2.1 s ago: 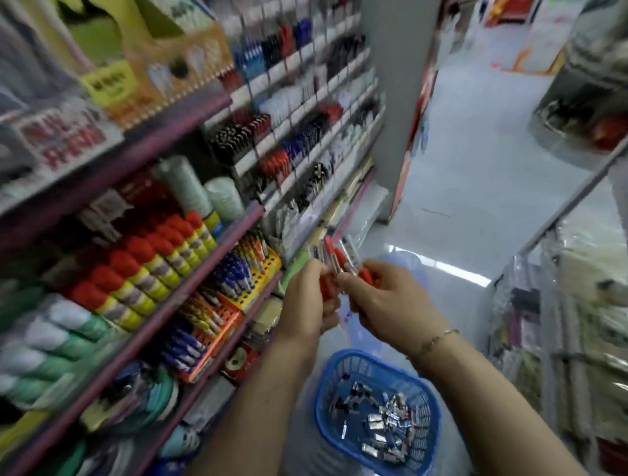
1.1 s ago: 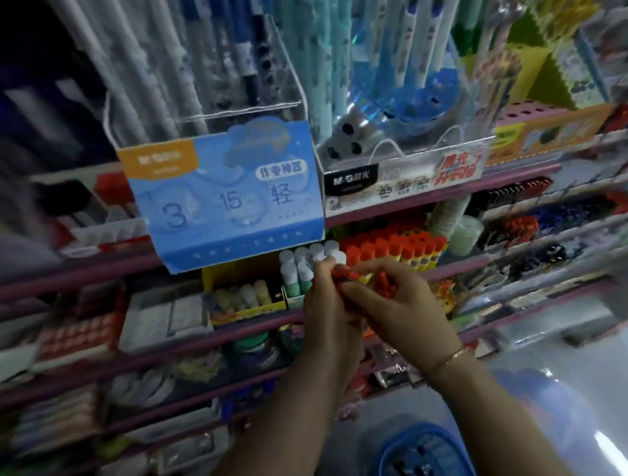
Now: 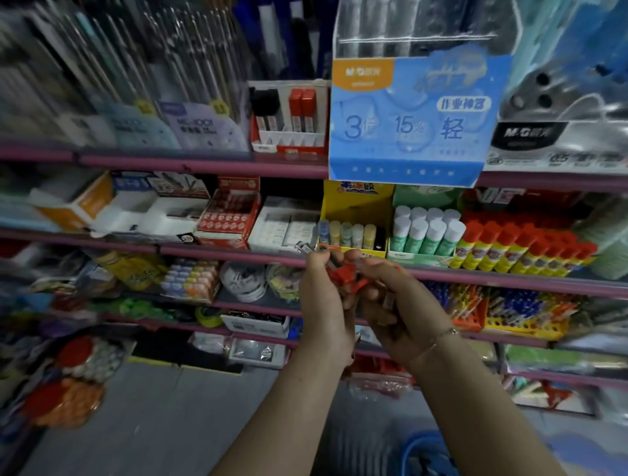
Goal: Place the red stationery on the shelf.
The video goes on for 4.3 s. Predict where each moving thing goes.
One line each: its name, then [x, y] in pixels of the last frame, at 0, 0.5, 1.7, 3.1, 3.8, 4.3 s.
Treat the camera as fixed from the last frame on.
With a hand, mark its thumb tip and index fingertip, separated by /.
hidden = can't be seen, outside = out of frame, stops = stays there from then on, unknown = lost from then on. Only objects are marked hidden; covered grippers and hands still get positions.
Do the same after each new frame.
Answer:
bunch of red-capped pencil lead cases: [336, 270] [302, 256] [235, 235] [313, 63] [326, 63] [326, 59]
small bunch of red-capped pencil lead cases: [386, 294] [378, 261] [304, 247] [295, 201] [295, 194] [297, 195]
left hand: [332, 251]/[349, 261] [331, 264]/[326, 270] [265, 222]/[274, 245] [310, 85]/[297, 84] [323, 86]/[320, 79] [336, 87]/[326, 86]
right hand: [358, 267]/[354, 269] [346, 253]/[352, 254] [269, 255]/[268, 253] [290, 193]/[313, 128] stops

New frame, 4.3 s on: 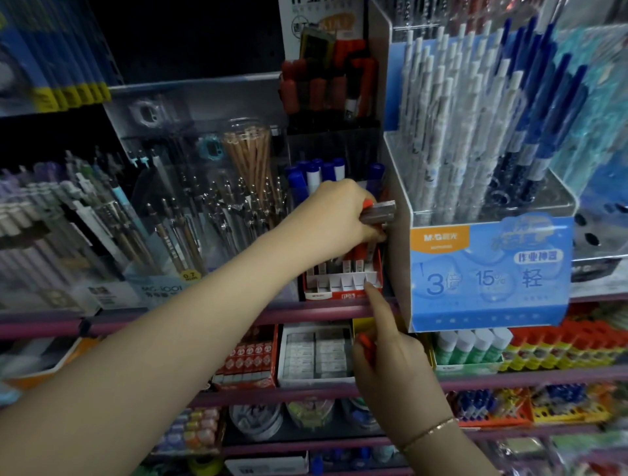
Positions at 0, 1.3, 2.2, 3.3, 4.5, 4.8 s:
bunch of red-capped pencil lead cases: [376, 211] [372, 211] [335, 217] [265, 334] [278, 309] [280, 309]
small bunch of red-capped pencil lead cases: [366, 345] hidden [361, 324] [314, 316] [363, 249] [357, 249]
red-capped pencil lead case: hidden hidden hidden [290, 312] [306, 280] [310, 281]
left hand: [389, 234]/[378, 234] [381, 230]/[363, 235] [369, 220]/[347, 246] [305, 319]/[293, 380] [307, 291]/[323, 317] [310, 292]/[324, 318]
right hand: [352, 336]/[369, 270] [356, 322]/[377, 256] [333, 307]/[323, 289] [303, 256]/[312, 306] [364, 223]/[354, 226] [367, 227]/[360, 237]

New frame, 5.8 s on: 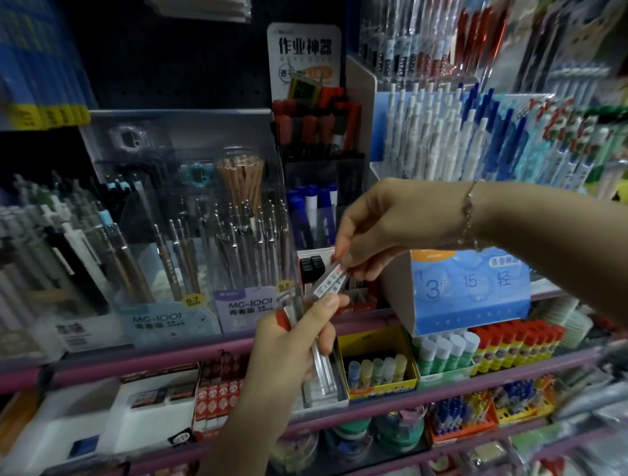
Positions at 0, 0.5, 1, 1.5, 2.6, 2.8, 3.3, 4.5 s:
bunch of red-capped pencil lead cases: [289, 314] [295, 309] [314, 317] [311, 317] [280, 324] [288, 325] [312, 314] [311, 307]
red-capped pencil lead case: [332, 280] [339, 269] [362, 266] [344, 273] hidden hidden hidden hidden
red-capped pencil lead case: hidden hidden hidden hidden [324, 321] [339, 339] [342, 278] hidden
left hand: [330, 298]/[345, 299] [323, 294]/[327, 333] [327, 308]/[330, 313] [329, 307]/[335, 313] [321, 311]/[322, 344] [333, 314]/[332, 349] [331, 308]/[336, 316] [347, 287]/[349, 307]
right hand: [345, 264]/[342, 264] [348, 250]/[345, 247] [358, 247]/[345, 246] [356, 252]/[339, 240] [328, 337]/[329, 337] [333, 319]/[315, 304] [342, 257]/[342, 256] [334, 278]/[322, 274]

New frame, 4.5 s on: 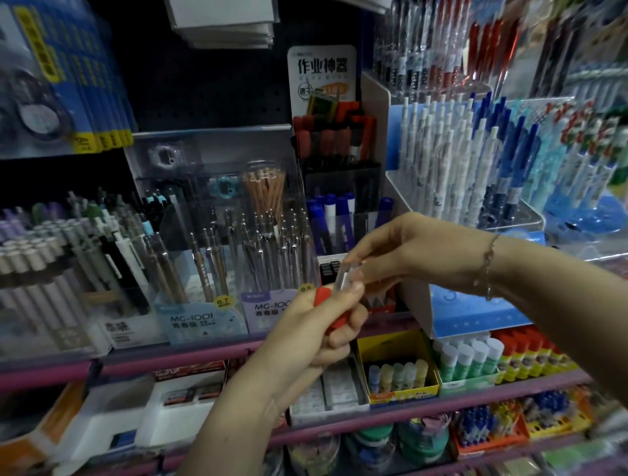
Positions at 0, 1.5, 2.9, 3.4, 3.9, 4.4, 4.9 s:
bunch of red-capped pencil lead cases: [331, 306] [311, 321] [296, 327] [305, 318] [313, 327] [290, 333] [296, 327]
red-capped pencil lead case: [344, 278] [364, 289] hidden hidden hidden hidden hidden
red-capped pencil lead case: hidden [334, 328] [341, 314] [376, 280] [366, 278] [366, 282] hidden
red-capped pencil lead case: hidden hidden hidden hidden hidden [327, 339] [339, 327]
left hand: [364, 288]/[366, 306] [335, 298]/[357, 320] [325, 307]/[342, 332] [330, 297]/[348, 326] [317, 304]/[355, 328] [337, 334]/[328, 339] [326, 315]/[339, 319]
right hand: [352, 280]/[341, 277] [365, 267]/[351, 267] [362, 308]/[367, 308] [358, 276]/[359, 266] [363, 261]/[353, 254] [367, 276]/[362, 268] [373, 278]/[360, 264]

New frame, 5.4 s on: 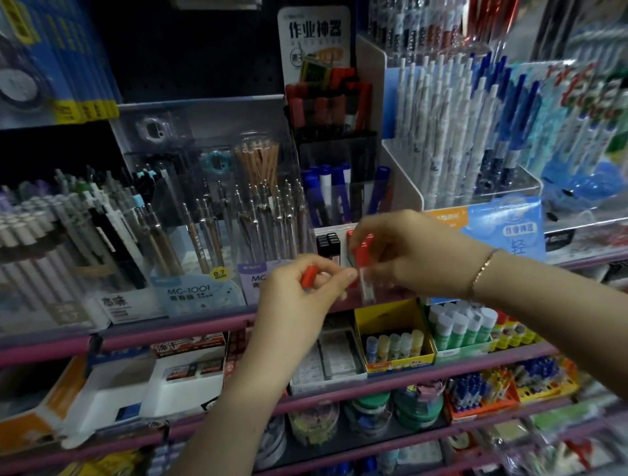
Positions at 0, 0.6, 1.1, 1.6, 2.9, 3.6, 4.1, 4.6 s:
bunch of red-capped pencil lead cases: [310, 277] [325, 286] [325, 284] [324, 308] [377, 236] [380, 248] hidden hidden
red-capped pencil lead case: [364, 272] [366, 257] [366, 256] [363, 262] hidden hidden hidden hidden
left hand: [352, 272]/[347, 276] [346, 279]/[346, 282] [344, 278]/[344, 282] [322, 254]/[357, 254] [380, 233]/[384, 221] [384, 242]/[381, 235] [414, 240]/[420, 237] outside
right hand: [360, 268]/[348, 252] [368, 234]/[357, 233] [373, 244]/[364, 243] [373, 268]/[362, 247] [369, 314]/[380, 260] [377, 335]/[378, 280] [414, 363]/[399, 300] outside

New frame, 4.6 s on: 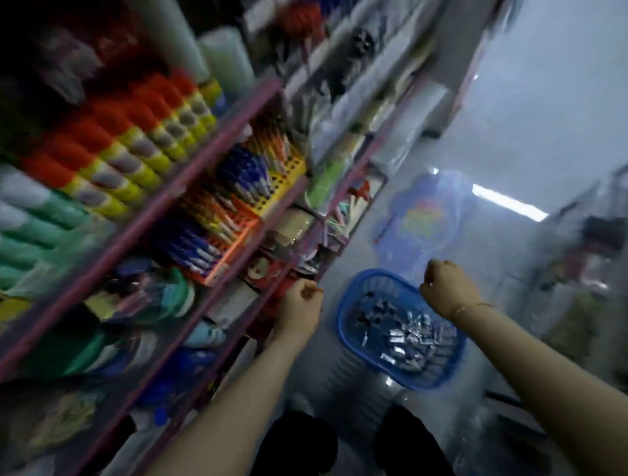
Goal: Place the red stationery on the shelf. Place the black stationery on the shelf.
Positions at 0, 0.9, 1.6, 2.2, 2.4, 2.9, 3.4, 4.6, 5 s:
left hand: [318, 295]/[323, 296] [355, 323]/[355, 311] [361, 315]/[358, 309] [364, 310]/[365, 297] [366, 309]/[363, 295] [362, 317]/[360, 315] [368, 315]/[363, 312] [373, 311]/[370, 320] [377, 312]/[377, 316]
right hand: [425, 282]/[430, 278] [367, 317]/[362, 305] [393, 314]/[388, 303] [380, 316]/[376, 308] [382, 307]/[381, 302] [392, 314]/[391, 308] [398, 315]/[397, 310] [394, 318]/[395, 312] [387, 305]/[385, 305]

